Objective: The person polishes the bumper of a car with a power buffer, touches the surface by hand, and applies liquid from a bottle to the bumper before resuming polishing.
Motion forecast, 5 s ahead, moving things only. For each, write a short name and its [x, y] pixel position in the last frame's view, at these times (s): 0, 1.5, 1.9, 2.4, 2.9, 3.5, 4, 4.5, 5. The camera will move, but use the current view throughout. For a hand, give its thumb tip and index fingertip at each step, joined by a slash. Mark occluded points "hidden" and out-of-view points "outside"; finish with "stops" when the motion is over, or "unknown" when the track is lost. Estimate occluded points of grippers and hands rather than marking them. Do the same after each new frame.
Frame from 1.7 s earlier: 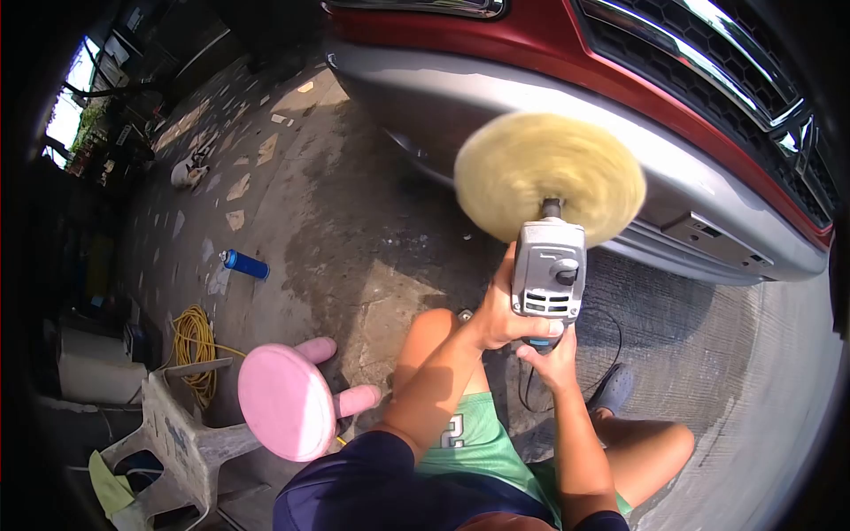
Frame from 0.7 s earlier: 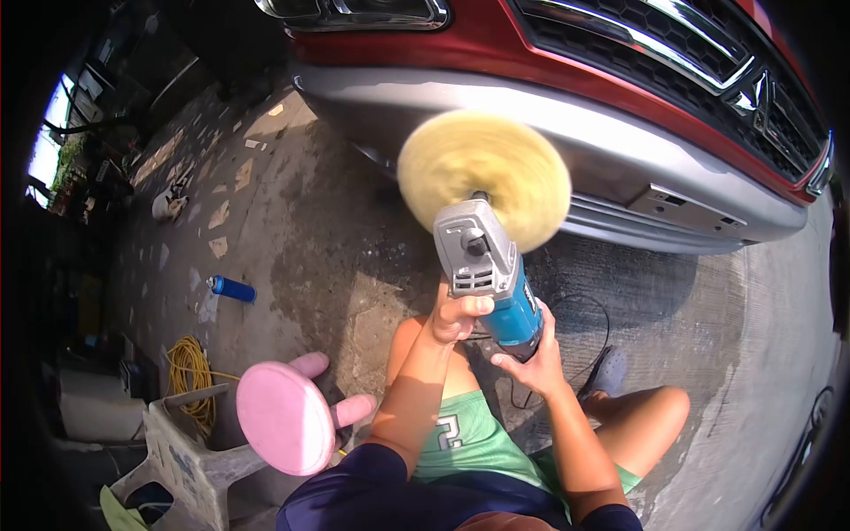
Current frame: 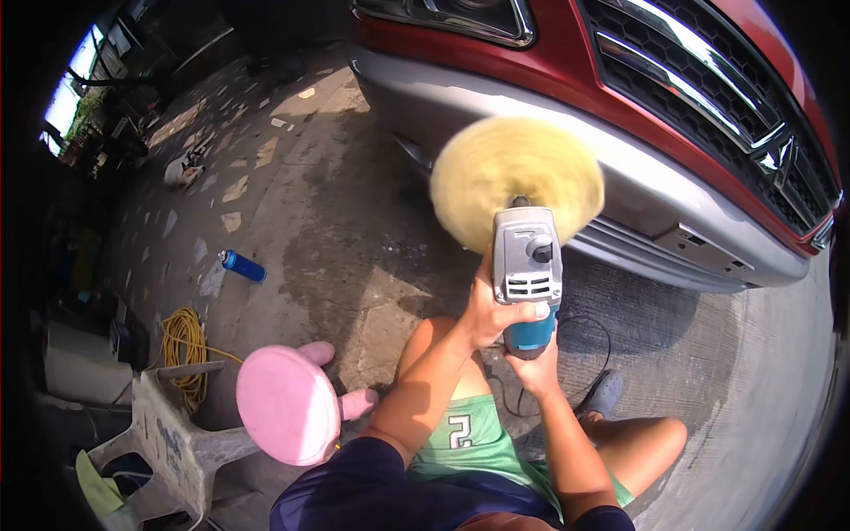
teal power buffer with yellow wool pad: [525, 242] [582, 275] [532, 264] [397, 208] [511, 245] [600, 277] [594, 270] [488, 229] [441, 223]
left hand: [543, 310]/[532, 249] [607, 343]/[595, 274] [563, 324]/[552, 275] [391, 230]/[407, 196] [545, 316]/[537, 264] [642, 347]/[618, 287] [635, 344]/[611, 280] [521, 295]/[514, 242] [428, 259]/[458, 214]
right hand: [503, 349]/[537, 309] [544, 348]/[568, 316] [519, 333]/[543, 295] [459, 283]/[469, 237] [513, 331]/[540, 296] [557, 349]/[569, 315] [546, 351]/[561, 311] [495, 324]/[527, 284] [457, 342]/[497, 290]

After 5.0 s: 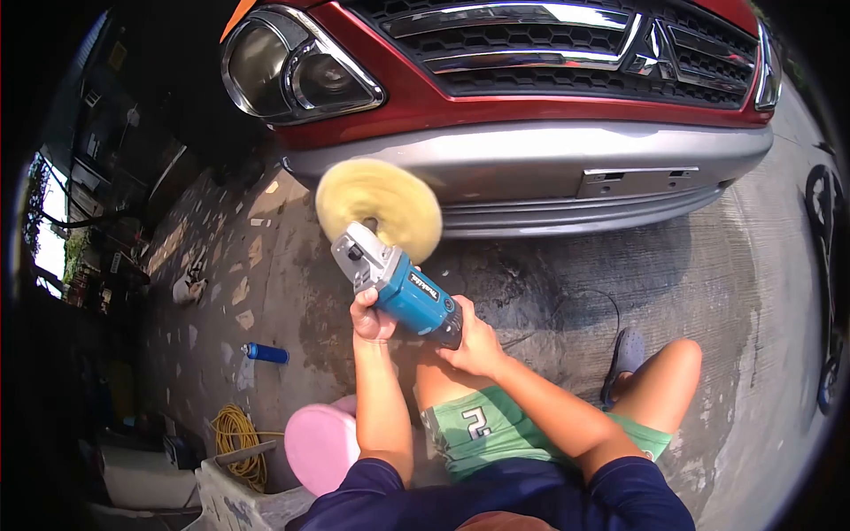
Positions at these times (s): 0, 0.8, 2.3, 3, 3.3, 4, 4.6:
teal power buffer with yellow wool pad: [382, 263] [319, 262] [467, 260] [413, 266] [345, 261] [477, 262] [382, 270]
left hand: [373, 293]/[392, 251] [303, 267]/[321, 247] [488, 308]/[487, 260] [435, 307]/[424, 264] [345, 284]/[354, 250] [491, 311]/[494, 266] [385, 294]/[392, 257]
right hand: [438, 352]/[456, 298] [390, 329]/[397, 268] [507, 353]/[529, 298] [463, 322]/[472, 282] [423, 299]/[414, 256] [542, 319]/[548, 277] [473, 303]/[456, 260]

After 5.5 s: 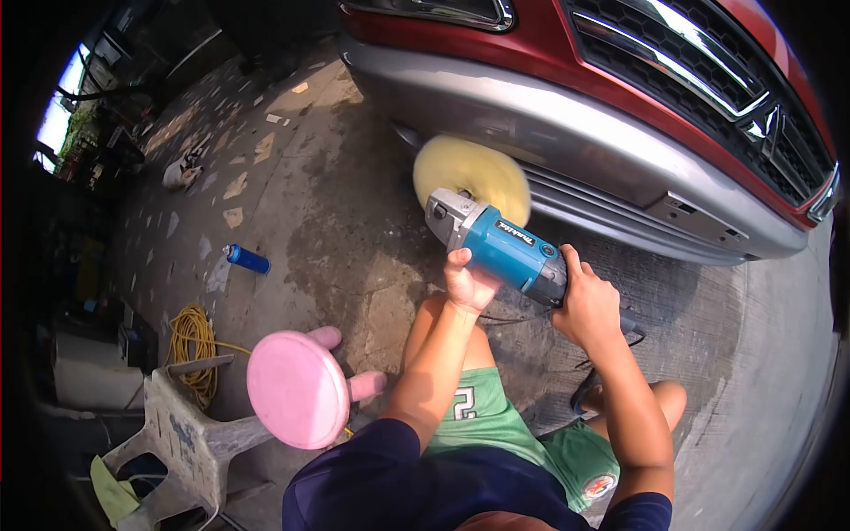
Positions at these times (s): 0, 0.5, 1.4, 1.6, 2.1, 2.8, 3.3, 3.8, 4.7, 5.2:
teal power buffer with yellow wool pad: [475, 226] [428, 202] [394, 295] [391, 305] [505, 342] [744, 444] hidden hidden hidden outside
left hand: [467, 251]/[490, 216] [406, 214]/[429, 184] [409, 349]/[414, 288] [412, 369]/[406, 296] [522, 421]/[516, 352] [758, 502]/[748, 450] unknown
right hand: [563, 309]/[565, 251] [518, 270]/[515, 214] [462, 374]/[472, 318] [452, 389]/[472, 318] [517, 420]/[537, 352] [734, 519]/[733, 451] [724, 473]/[729, 464] [717, 519]/[717, 511] outside unknown

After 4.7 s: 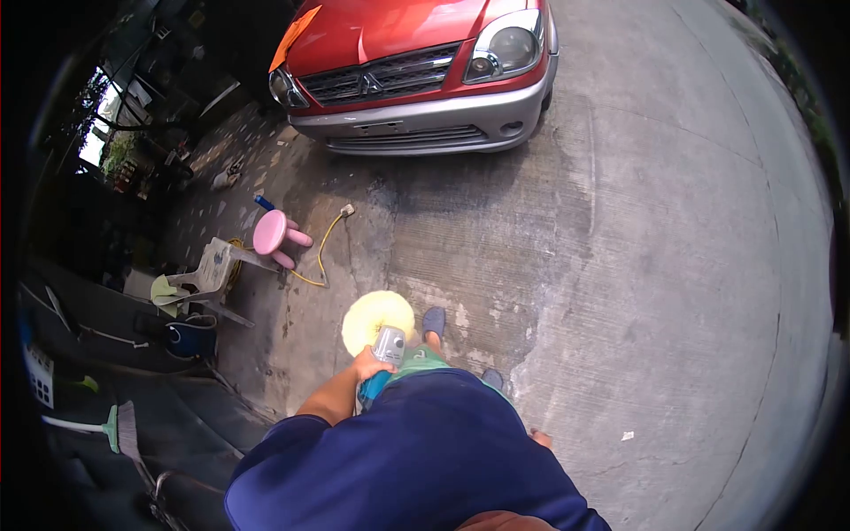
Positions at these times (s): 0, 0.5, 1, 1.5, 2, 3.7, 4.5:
teal power buffer with yellow wool pad: [382, 345] [370, 359] [322, 373] [301, 388] [298, 388] [389, 240] [301, 200]
left hand: [394, 370]/[389, 358] [384, 381]/[362, 366] [333, 391]/[321, 381] [311, 403]/[301, 396] [306, 397]/[298, 398] [126, 316]/[108, 311] [276, 284]/[285, 284]
right hand: [532, 429]/[530, 430] [609, 291]/[607, 271] [170, 435]/[138, 466] [113, 401]/[108, 405] [345, 340]/[356, 335] [359, 278]/[392, 247] [290, 221]/[310, 200]

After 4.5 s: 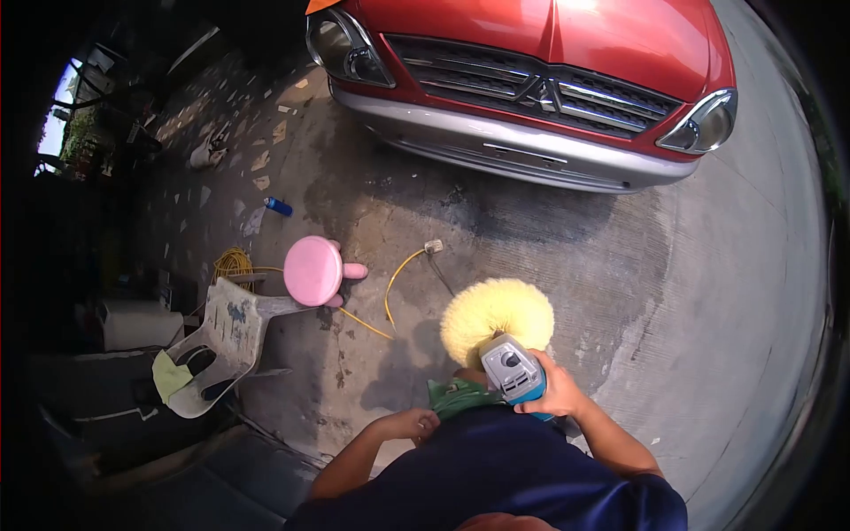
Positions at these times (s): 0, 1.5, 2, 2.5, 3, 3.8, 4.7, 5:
teal power buffer with yellow wool pad: [507, 353] [393, 215] [346, 221] [349, 234] [364, 222] [364, 217] [356, 229] [359, 225]
left hand: [431, 432]/[436, 422] [322, 224]/[328, 228] [316, 167]/[319, 154] [342, 229]/[360, 233] [357, 219]/[370, 224] [363, 218]/[372, 220] [349, 227]/[363, 229] [351, 223]/[367, 225]
right hand: [519, 409]/[525, 352] [381, 229]/[397, 223] [324, 241]/[357, 225] [355, 237]/[375, 236] [429, 174]/[447, 157] [422, 172]/[441, 158] [419, 180]/[426, 168] [434, 180]/[441, 170]

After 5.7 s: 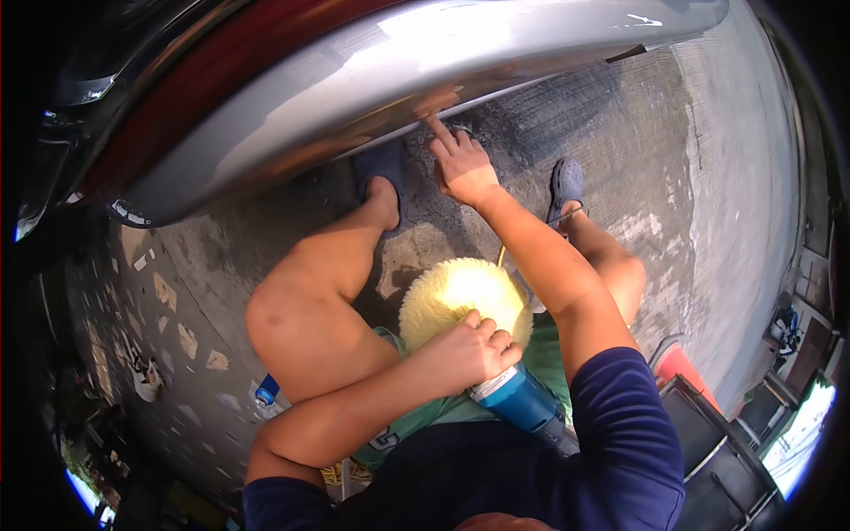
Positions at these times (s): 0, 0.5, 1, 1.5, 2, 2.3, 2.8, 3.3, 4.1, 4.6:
teal power buffer with yellow wool pad: [491, 361] [501, 380] [469, 478] [430, 474] [507, 359] [556, 273] [521, 265] [519, 265] [533, 312] [474, 385]
left hand: [473, 362]/[510, 347] [473, 391]/[520, 361] [456, 517]/[507, 482] [426, 513]/[448, 475] [436, 152]/[464, 110] [427, 141]/[449, 92] [422, 146]/[448, 100] [428, 145]/[452, 98] [413, 184]/[399, 156] [363, 330]/[366, 312]
right hand: [444, 168]/[438, 147] [545, 257]/[553, 242] [464, 438]/[457, 396] [411, 450]/[391, 412] [522, 335]/[483, 328] [583, 286]/[533, 258] [562, 293]/[509, 263] [558, 295]/[508, 261] [553, 315]/[513, 284] [529, 461]/[529, 403]

